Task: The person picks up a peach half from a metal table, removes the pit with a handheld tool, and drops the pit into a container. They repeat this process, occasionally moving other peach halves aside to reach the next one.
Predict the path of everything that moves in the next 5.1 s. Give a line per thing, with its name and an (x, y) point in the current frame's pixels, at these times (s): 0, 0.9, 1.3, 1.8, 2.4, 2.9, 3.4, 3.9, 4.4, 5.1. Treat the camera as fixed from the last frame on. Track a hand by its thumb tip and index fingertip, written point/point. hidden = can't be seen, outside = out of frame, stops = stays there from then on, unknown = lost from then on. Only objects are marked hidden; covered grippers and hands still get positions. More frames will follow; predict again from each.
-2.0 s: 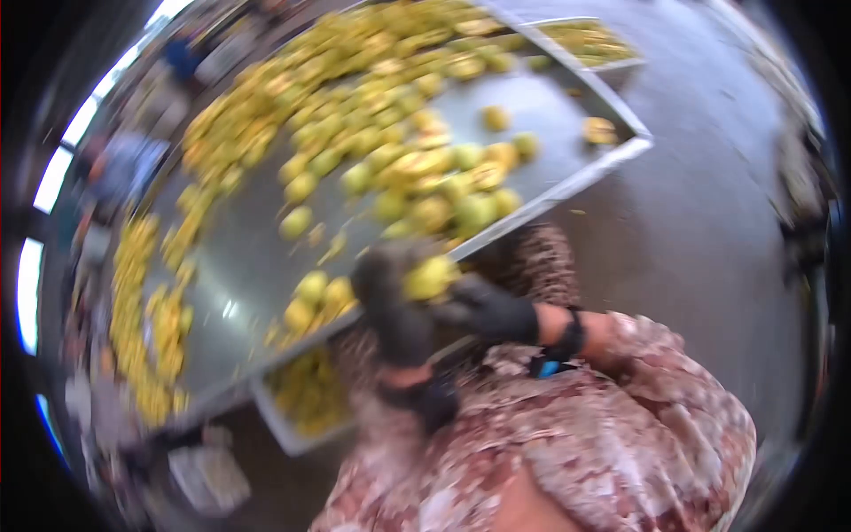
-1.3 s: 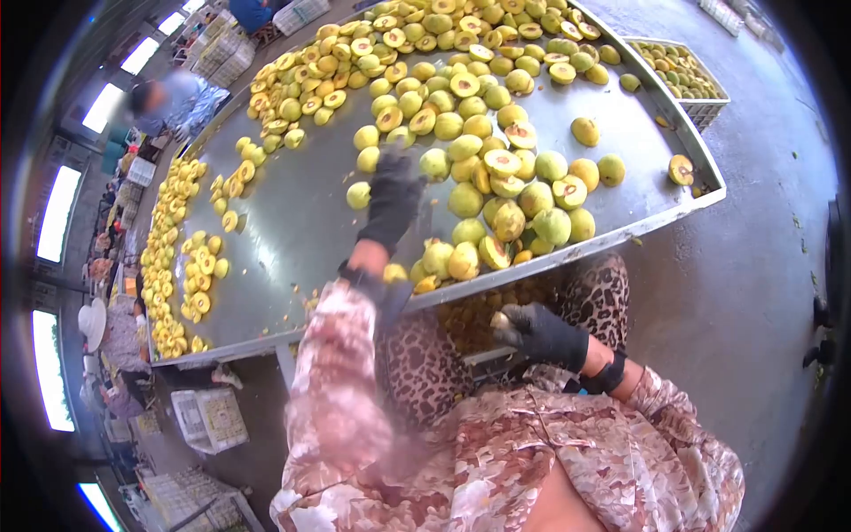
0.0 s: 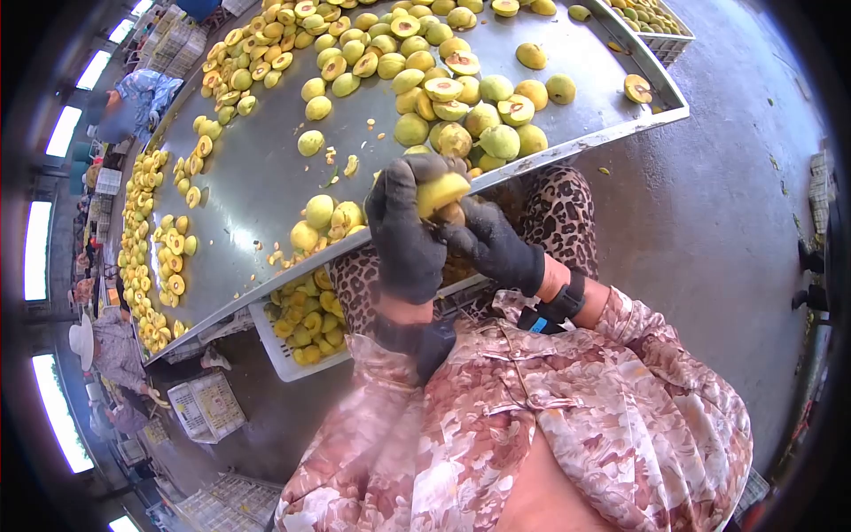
pitting tool: (452, 213) (472, 227) (521, 220) (462, 194) (440, 206) (447, 258) (488, 223) (470, 142) (514, 149) (446, 182)
yellow-green peach half: hidden hidden hidden (422, 157) (425, 190) (337, 245) (258, 246) stops
yellow peach half: hidden hidden hidden hidden hidden hidden hidden (419, 186) (438, 140) (425, 169)
left hand: (392, 174)/(438, 176) (332, 130)/(312, 117) (448, 107)/(437, 78) (432, 173)/(407, 136) (377, 174)/(417, 162) (298, 229)/(327, 224) (424, 123)/(408, 103) (415, 149)/(416, 138) (440, 145)/(443, 124) (386, 172)/(417, 145)
right hand: (442, 235)/(434, 221) (478, 249)/(477, 246) (507, 245)/(514, 241) (455, 222)/(451, 211) (430, 224)/(429, 216) (457, 264)/(452, 256) (486, 229)/(490, 228) (462, 160)/(464, 165) (494, 168)/(492, 170) (445, 202)/(438, 195)

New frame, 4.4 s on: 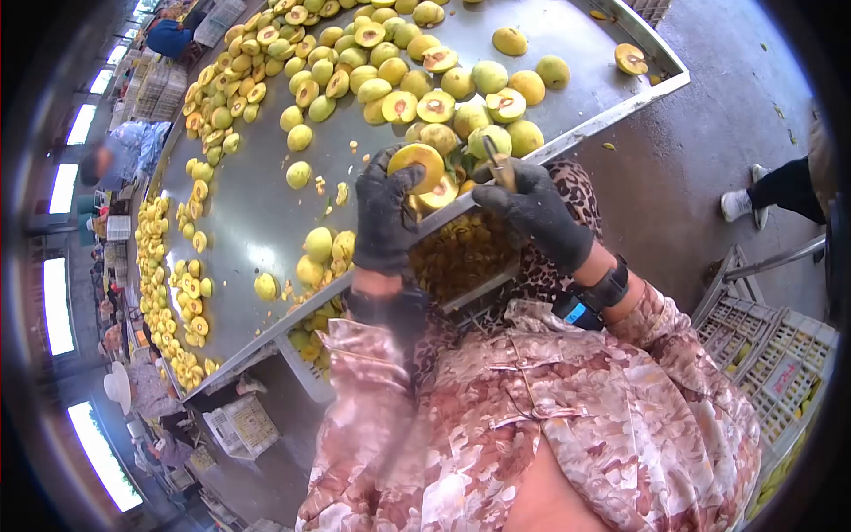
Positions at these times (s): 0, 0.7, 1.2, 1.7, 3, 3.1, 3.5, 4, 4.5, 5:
pitting tool: (499, 164) (430, 213) (437, 249) (452, 250) (437, 270) (443, 272) (458, 267) (377, 280) (402, 260) (432, 235)
yellow-green peach half: (266, 286) (266, 286) (266, 286) (266, 286) (254, 391) (297, 395) hidden hidden hidden hidden
yellow peach half: (415, 168) (397, 218) (409, 253) (412, 259) (242, 366) (285, 376) hidden hidden hidden hidden
orange-yellow peach half: (311, 269) (311, 269) (311, 269) (311, 269) (311, 269) (311, 269) (308, 256) (345, 266) (386, 250) (409, 223)
left hand: (416, 175)/(418, 147) (353, 235)/(386, 189) (353, 230)/(411, 221) (363, 236)/(417, 233) (237, 382)/(239, 364) (280, 385)/(280, 377) (310, 263)/(296, 249) (305, 280)/(327, 251) (374, 260)/(368, 230) (349, 230)/(404, 188)
right hand: (479, 190)/(478, 191) (433, 235)/(424, 228) (448, 257)/(440, 248) (459, 280)/(461, 273) (430, 286)/(431, 281) (442, 281)/(440, 274) (466, 273)/(470, 261) (383, 293)/(386, 285) (424, 271)/(416, 263) (438, 221)/(420, 234)

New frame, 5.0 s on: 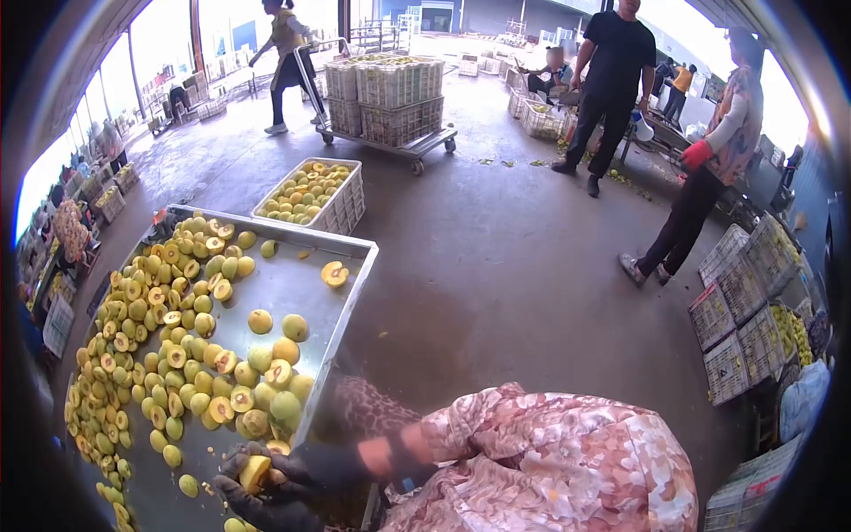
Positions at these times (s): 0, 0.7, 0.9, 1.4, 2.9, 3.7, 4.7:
pitting tool: (275, 475) outside (284, 528) hidden (273, 493) outside (323, 480)
orange-yellow peach half: (254, 472) outside (262, 526) outside hidden hidden hidden
yellow peach half: (221, 410) (221, 410) (221, 410) (221, 410) (262, 496) outside hidden
left hand: (223, 484)/(237, 454) outside/(246, 522) (231, 531)/(253, 516) outside (233, 509)/(240, 484) outside outside
right hand: (270, 465)/(271, 479) outside outside (347, 491)/(348, 485) (283, 502)/(282, 493) outside (334, 471)/(337, 471)

